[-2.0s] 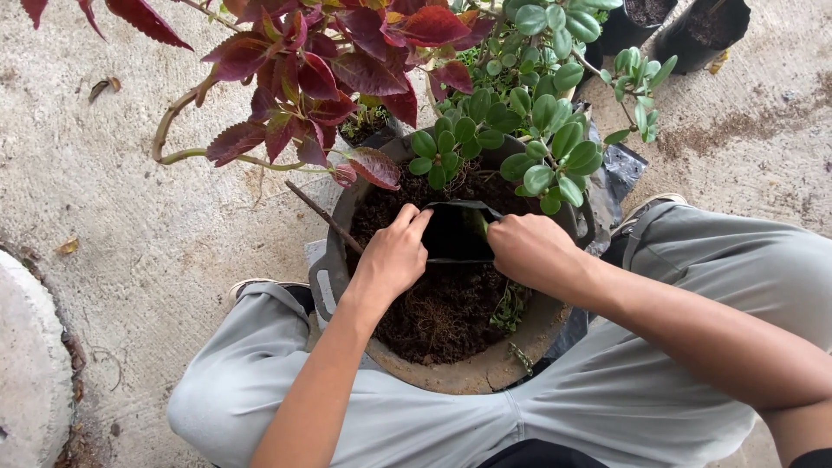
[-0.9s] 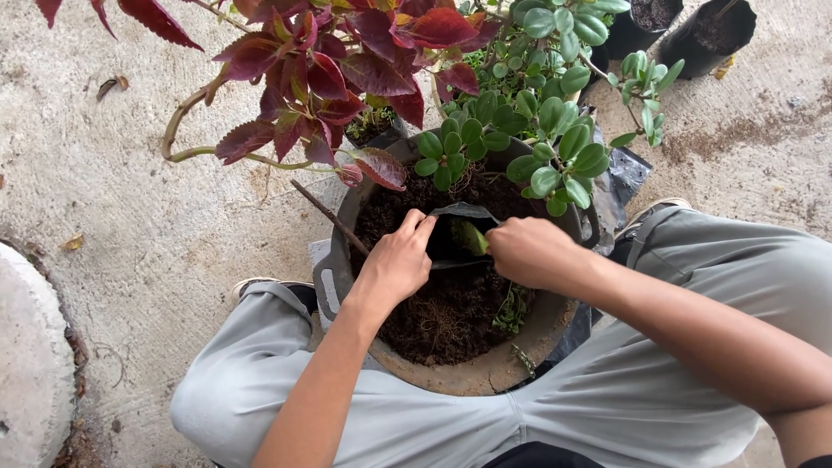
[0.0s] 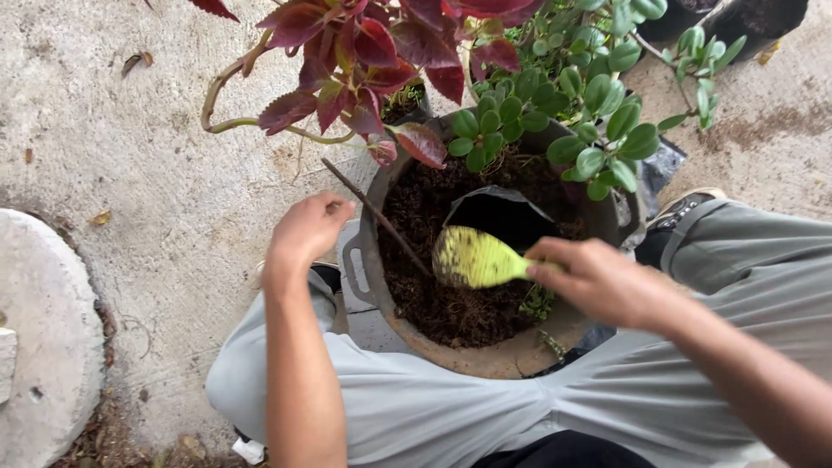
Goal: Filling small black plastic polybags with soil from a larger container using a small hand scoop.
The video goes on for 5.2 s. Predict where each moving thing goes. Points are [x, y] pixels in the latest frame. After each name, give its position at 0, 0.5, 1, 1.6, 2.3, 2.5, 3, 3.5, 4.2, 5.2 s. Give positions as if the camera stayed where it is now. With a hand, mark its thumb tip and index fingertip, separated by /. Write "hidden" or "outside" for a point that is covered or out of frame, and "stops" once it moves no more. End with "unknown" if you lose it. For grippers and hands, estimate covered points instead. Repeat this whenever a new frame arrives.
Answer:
lime green hand scoop: [478, 259] [470, 277] [467, 274] [425, 235] [412, 231] [437, 246] [414, 228] [417, 236] [489, 264] [530, 173]
thin brown wooden stick: [377, 216] [377, 216] [377, 216] [291, 210] [282, 215] [282, 213] [286, 214] [291, 213] [351, 214] [361, 205]
left hand: [347, 208]/[340, 209] [357, 171]/[352, 174] [355, 182]/[349, 178] [282, 186]/[278, 171] [283, 192]/[281, 178] [282, 191]/[281, 178] [286, 192]/[284, 178] [290, 195]/[288, 181] [338, 192]/[337, 184] [338, 181]/[317, 183]
right hand: [533, 271]/[529, 269] [500, 290]/[504, 292] [497, 295]/[501, 293] [435, 259]/[441, 254] [421, 249]/[425, 251] [440, 263]/[444, 264] [418, 250]/[419, 248] [434, 254]/[432, 253] [528, 278]/[510, 281] [572, 184]/[553, 189]

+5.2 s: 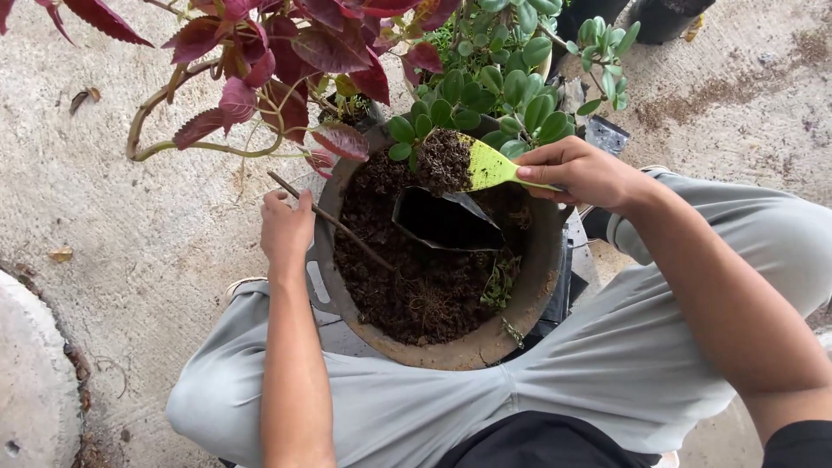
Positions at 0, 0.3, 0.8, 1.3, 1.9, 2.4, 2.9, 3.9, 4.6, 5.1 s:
lime green hand scoop: [484, 166] [484, 164] [488, 189] [479, 205] [486, 218] [466, 219] [464, 217] [468, 207] [463, 197] [458, 193]
left hand: [305, 194]/[285, 198] [306, 185]/[277, 189] [409, 227]/[405, 221] [413, 228]/[412, 204] [409, 240]/[413, 201] [411, 244]/[417, 202] [410, 242]/[413, 205] [407, 232]/[412, 202] [394, 219]/[411, 190] [398, 212]/[417, 188]
right hand: [525, 173]/[508, 180] [525, 173]/[510, 183] [531, 190]/[515, 197] [515, 221]/[507, 213] [521, 228]/[520, 225] [501, 229]/[506, 226] [501, 230]/[503, 223] [497, 217]/[501, 206] [489, 181]/[505, 188] [483, 195]/[498, 185]

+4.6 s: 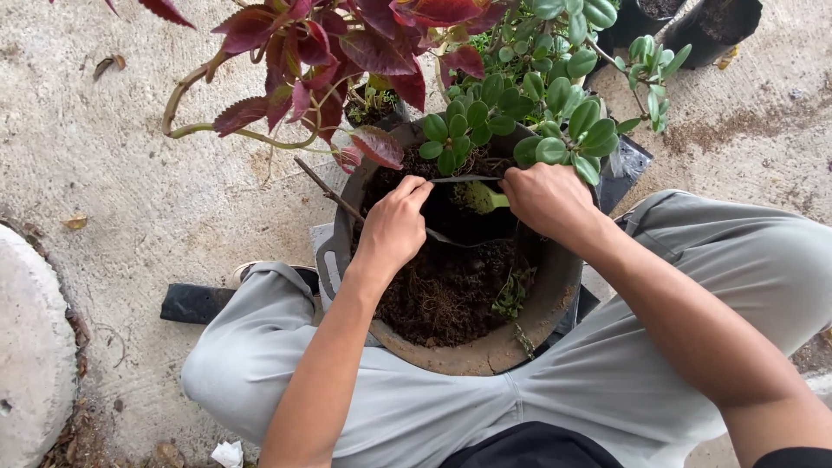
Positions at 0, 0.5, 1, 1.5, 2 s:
left hand: [411, 213]/[430, 186] [416, 207]/[436, 185] [416, 213]/[423, 188] [435, 198]/[430, 183] [430, 186]/[430, 170]
right hand: [509, 185]/[523, 193] [501, 198]/[517, 189] [523, 221]/[529, 218] [502, 196]/[499, 185] [496, 187]/[504, 180]

